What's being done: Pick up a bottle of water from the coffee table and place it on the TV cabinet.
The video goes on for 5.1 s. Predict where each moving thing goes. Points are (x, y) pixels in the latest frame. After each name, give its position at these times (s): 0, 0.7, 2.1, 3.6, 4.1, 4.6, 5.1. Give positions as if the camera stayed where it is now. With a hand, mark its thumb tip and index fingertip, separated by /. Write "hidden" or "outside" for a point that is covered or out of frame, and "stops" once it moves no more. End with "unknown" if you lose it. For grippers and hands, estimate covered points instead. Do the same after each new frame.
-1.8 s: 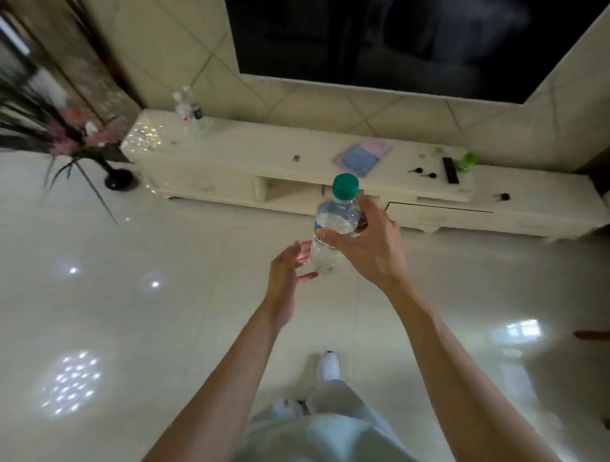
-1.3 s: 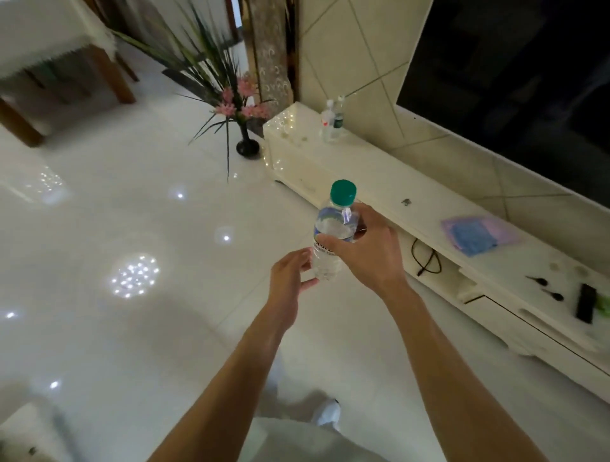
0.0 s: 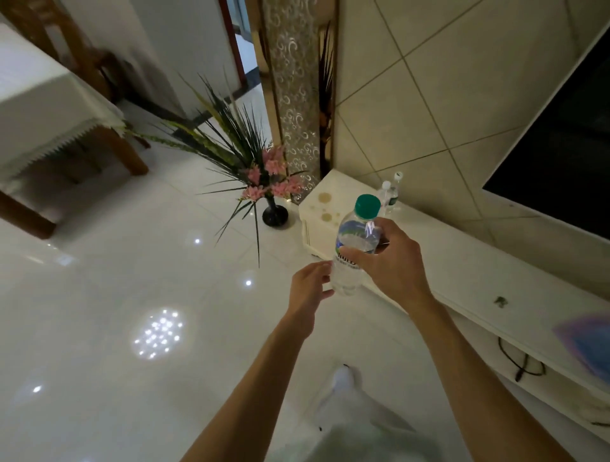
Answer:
water bottle with teal cap and blue label: (356, 244) (370, 157) (373, 210) (379, 178) (379, 178) hidden hidden
left hand: (327, 268)/(336, 266) (350, 178)/(353, 183) (364, 203)/(366, 207) (383, 138)/(381, 144) (430, 123)/(423, 128) (481, 207)/(479, 213) outside
right hand: (339, 246)/(364, 221) (358, 160)/(376, 151) (365, 204)/(380, 204) (424, 154)/(425, 156) (457, 149)/(464, 152) (476, 256)/(487, 264) outside

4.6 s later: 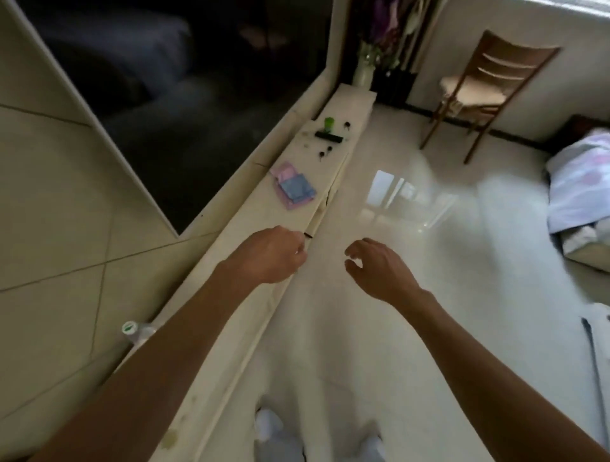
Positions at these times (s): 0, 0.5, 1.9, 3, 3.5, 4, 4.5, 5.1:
left hand: (305, 248)/(298, 249) (559, 306)/(537, 299) outside outside outside outside outside outside
right hand: (347, 258)/(346, 250) (604, 332)/(597, 322) outside outside outside outside outside outside

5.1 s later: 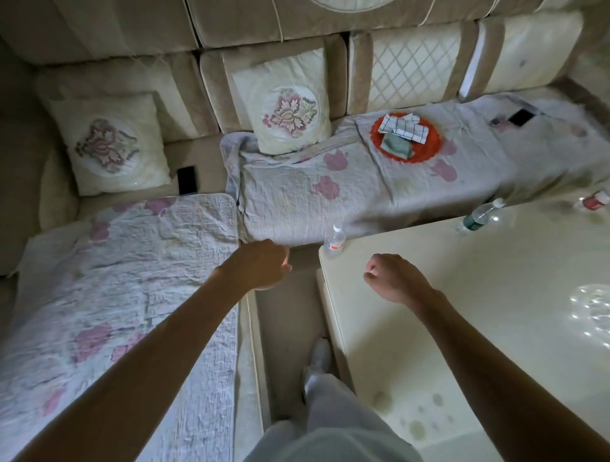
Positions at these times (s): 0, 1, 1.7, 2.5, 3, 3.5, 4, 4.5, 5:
clear bottle with white cap and red-white label: (335, 242) (335, 242) (344, 206) (429, 249) outside outside outside hidden hidden
left hand: (291, 261)/(280, 260) (306, 229)/(306, 233) (313, 198)/(315, 204) (397, 235)/(400, 245) (540, 439)/(543, 447) outside outside outside outside
right hand: (370, 271)/(372, 267) (326, 246)/(343, 231) (333, 200)/(354, 193) (416, 230)/(453, 241) outside outside outside unknown

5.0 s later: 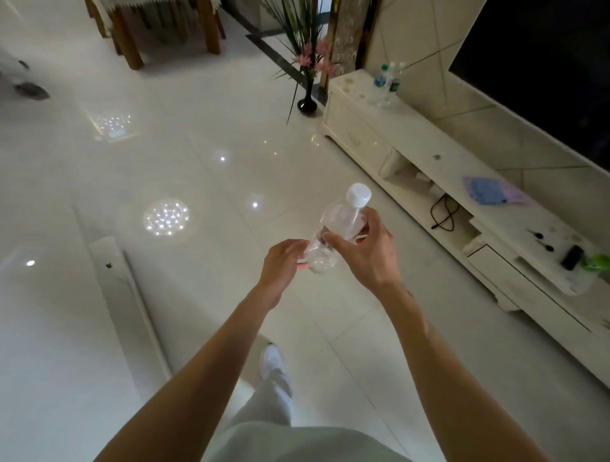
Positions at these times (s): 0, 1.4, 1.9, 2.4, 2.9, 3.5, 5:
clear bottle with white cap and red-white label: (338, 228) (348, 30) (337, 0) outside outside (388, 2) (389, 69)
left hand: (305, 244)/(311, 245) (326, 55)/(329, 64) (321, 26)/(324, 33) (341, 14)/(343, 21) (362, 5)/(363, 12) (376, 14)/(377, 21) (389, 70)/(390, 74)
right hand: (324, 233)/(352, 210) (340, 31)/(356, 27) (329, 0)/(347, 0) outside outside (382, 1)/(395, 7) (385, 64)/(393, 70)

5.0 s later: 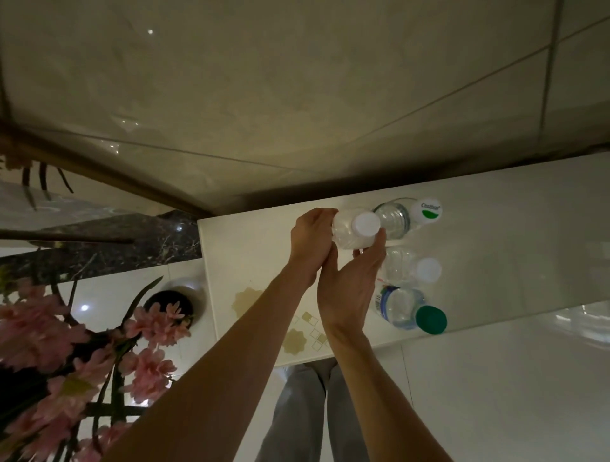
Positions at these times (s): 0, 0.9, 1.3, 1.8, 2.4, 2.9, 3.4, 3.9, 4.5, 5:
left hand: (330, 213)/(337, 212) (325, 228)/(329, 242) unknown
right hand: (330, 239)/(373, 226) (406, 311)/(430, 261) outside unknown

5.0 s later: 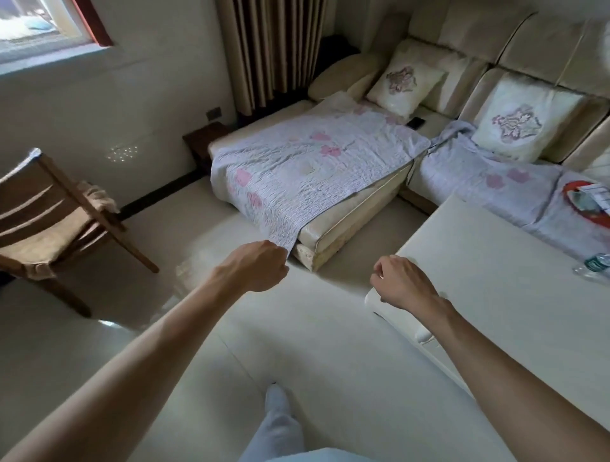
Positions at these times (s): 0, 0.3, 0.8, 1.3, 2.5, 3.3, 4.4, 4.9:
water bottle with green label and white-green cap: (596, 264) (596, 264) (596, 264) (596, 264) (596, 264) (596, 264) (608, 265) (599, 231)
left hand: (285, 261)/(276, 263) (308, 189)/(299, 192) (376, 138)/(369, 142) (424, 111)/(417, 115) (546, 93)/(544, 99) outside (557, 227)/(555, 233) (593, 212)/(590, 220)
right hand: (380, 272)/(380, 274) (388, 211)/(389, 216) (438, 162)/(439, 167) (474, 140)/(475, 146) (570, 126)/(565, 132) outside (598, 249)/(609, 265) (592, 213)/(608, 230)

